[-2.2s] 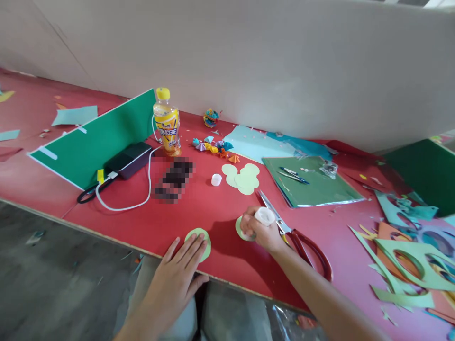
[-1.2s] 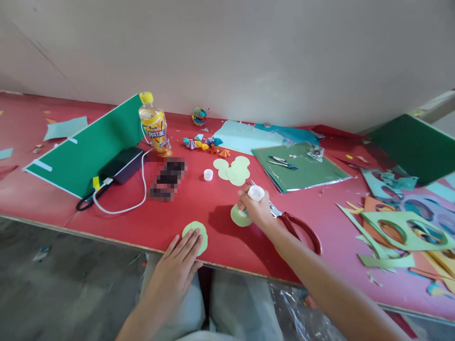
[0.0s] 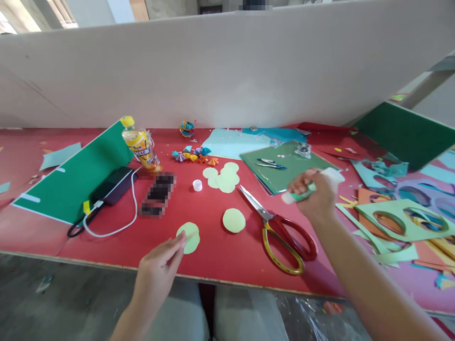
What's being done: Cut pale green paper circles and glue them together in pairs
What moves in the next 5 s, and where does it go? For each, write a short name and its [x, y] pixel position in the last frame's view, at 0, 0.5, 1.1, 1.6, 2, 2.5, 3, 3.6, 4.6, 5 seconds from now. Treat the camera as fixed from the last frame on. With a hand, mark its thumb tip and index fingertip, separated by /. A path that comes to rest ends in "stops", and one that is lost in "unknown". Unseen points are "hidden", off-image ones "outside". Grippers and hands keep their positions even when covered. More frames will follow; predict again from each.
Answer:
glue stick: [310, 187] [311, 186] [309, 187] [309, 187] [305, 190] [239, 215] [229, 208] [236, 208] [279, 211] [307, 189]
pale green paper circle: [188, 237] [236, 218] [235, 218] [234, 221] [233, 224] stops
pale green paper circle: hidden [187, 238] [187, 238] [187, 238] [187, 238] [187, 238] [187, 238] [187, 238] [189, 261] [198, 238]
left hand: [183, 248]/[189, 237] [233, 228]/[241, 222] [235, 231]/[240, 226] [259, 204]/[246, 184] [257, 195]/[235, 179] [202, 262]/[195, 236] [207, 263]/[197, 236] [207, 264]/[196, 234] [187, 279]/[197, 258] [194, 246]/[201, 239]
right hand: [303, 172]/[310, 183] [309, 168]/[313, 180] [308, 170]/[313, 180] [307, 174]/[313, 182] [300, 179]/[307, 184] [222, 220]/[233, 227] [212, 206]/[223, 216] [222, 203]/[230, 213] [266, 201]/[274, 209] [309, 175]/[313, 183]

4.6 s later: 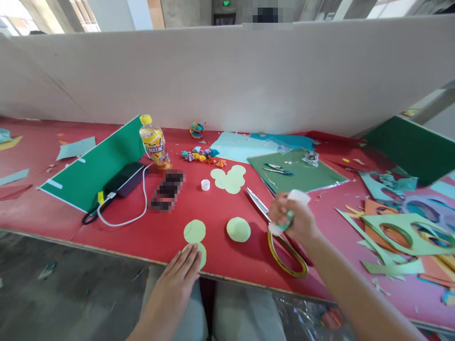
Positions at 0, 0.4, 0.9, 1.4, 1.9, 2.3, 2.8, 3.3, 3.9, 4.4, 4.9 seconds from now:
glue stick: [287, 213] [314, 195] [312, 194] [316, 194] [314, 194] [312, 195] [312, 196] [305, 200] [240, 212] [235, 213] [254, 228]
pale green paper circle: [195, 256] [206, 234] [201, 225] [216, 210] [240, 228] stops
small pale green paper circle: hidden hidden hidden [219, 213] [228, 203] stops
pale green paper circle: [195, 231] [195, 231] [205, 217] stops
left hand: [193, 273]/[204, 254] [202, 241]/[208, 235] [206, 234]/[211, 220] [216, 222]/[222, 208] [242, 237]/[245, 224] [242, 240]/[248, 234] [259, 232]/[251, 223] [252, 210]/[247, 192] [206, 265]/[204, 239] [205, 263]/[204, 239] [206, 268]/[204, 240]
right hand: [274, 203]/[282, 211] [316, 181]/[320, 190] [315, 180]/[319, 188] [317, 181]/[321, 188] [315, 180]/[321, 188] [315, 180]/[321, 189] [314, 181]/[319, 190] [294, 192]/[303, 203] [225, 212]/[236, 220] [219, 216]/[230, 222] [235, 217]/[244, 223]

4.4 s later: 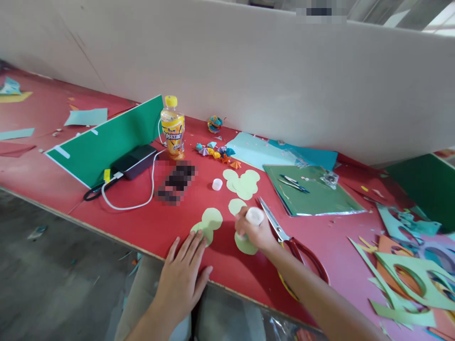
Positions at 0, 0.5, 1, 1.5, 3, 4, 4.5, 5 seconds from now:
glue stick: [251, 221] [269, 242] [328, 237] [344, 220] [343, 221] [248, 222] [265, 235] [275, 234]
pale green paper circle: [202, 234] [202, 234] [198, 243] [242, 227] hidden [250, 241] stops
pale green paper circle: hidden hidden hidden [203, 232] [203, 232] [203, 232] [203, 232] [204, 256]
left hand: [208, 265]/[210, 240] [208, 271]/[211, 242] [192, 262]/[202, 256] [231, 235]/[250, 230] [289, 229]/[272, 203] [198, 246]/[206, 241] [198, 246]/[206, 241] [194, 278]/[205, 267]
right hand: [232, 221]/[243, 230] [251, 226]/[258, 234] [316, 222]/[321, 236] [349, 204]/[348, 216] [344, 207]/[348, 217] [231, 222]/[243, 230] [246, 226]/[255, 237] [259, 225]/[266, 238]

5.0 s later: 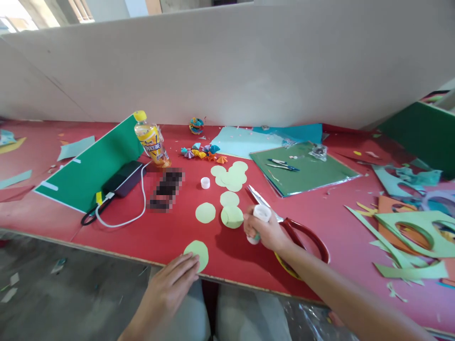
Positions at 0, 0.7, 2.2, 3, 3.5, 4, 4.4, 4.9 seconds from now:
glue stick: [259, 221] [323, 191] [324, 195] [239, 216] [235, 220] [245, 224] [263, 222] [310, 198]
pale green paper circle: [196, 256] [223, 209] hidden [241, 238] stops
pale green paper circle: hidden hidden [198, 234] [198, 234] [198, 234] [198, 234] [198, 234] [193, 251]
left hand: [192, 278]/[201, 266] [215, 219]/[221, 213] [274, 214]/[253, 190] [198, 265]/[199, 240] [196, 264]/[198, 240] [196, 261]/[198, 239] [198, 263]/[198, 238] [185, 270]/[194, 261]
right hand: [243, 216]/[252, 227] [324, 176]/[327, 188] [324, 179]/[328, 191] [221, 219]/[233, 229] [219, 219]/[230, 228] [228, 222]/[238, 229] [244, 213]/[253, 224] [325, 176]/[326, 190]

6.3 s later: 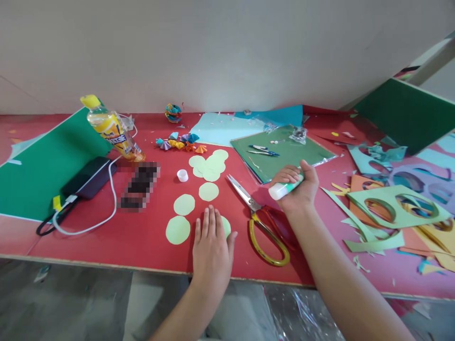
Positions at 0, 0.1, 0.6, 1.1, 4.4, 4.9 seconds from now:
right hand: [300, 161]/[300, 174] [301, 161]/[299, 174] [301, 162]/[298, 175] [294, 165]/[293, 179] stops

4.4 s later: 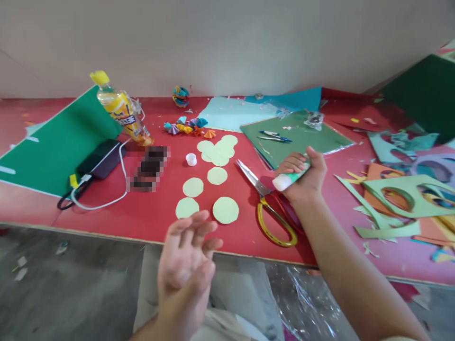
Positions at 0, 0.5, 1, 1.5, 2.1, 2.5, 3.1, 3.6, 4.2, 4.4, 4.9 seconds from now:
glue stick: [291, 174] [294, 175] [253, 194] [222, 197] [213, 194] [218, 203] [221, 192] [220, 190] [228, 197] [222, 196] [218, 200]
pale green paper circle: [187, 209] [187, 209] [187, 209] [187, 209] [179, 206] [176, 208] [184, 220] [175, 225] [170, 216] [167, 216] [166, 215]
right hand: [306, 148]/[306, 163] [308, 146]/[310, 163] [231, 197]/[239, 204] [201, 197]/[215, 207] [198, 195]/[209, 205] [199, 201]/[211, 212] [205, 189]/[215, 201] [203, 186]/[213, 199] [207, 194]/[224, 205] [205, 193]/[220, 207] [204, 196]/[222, 206]

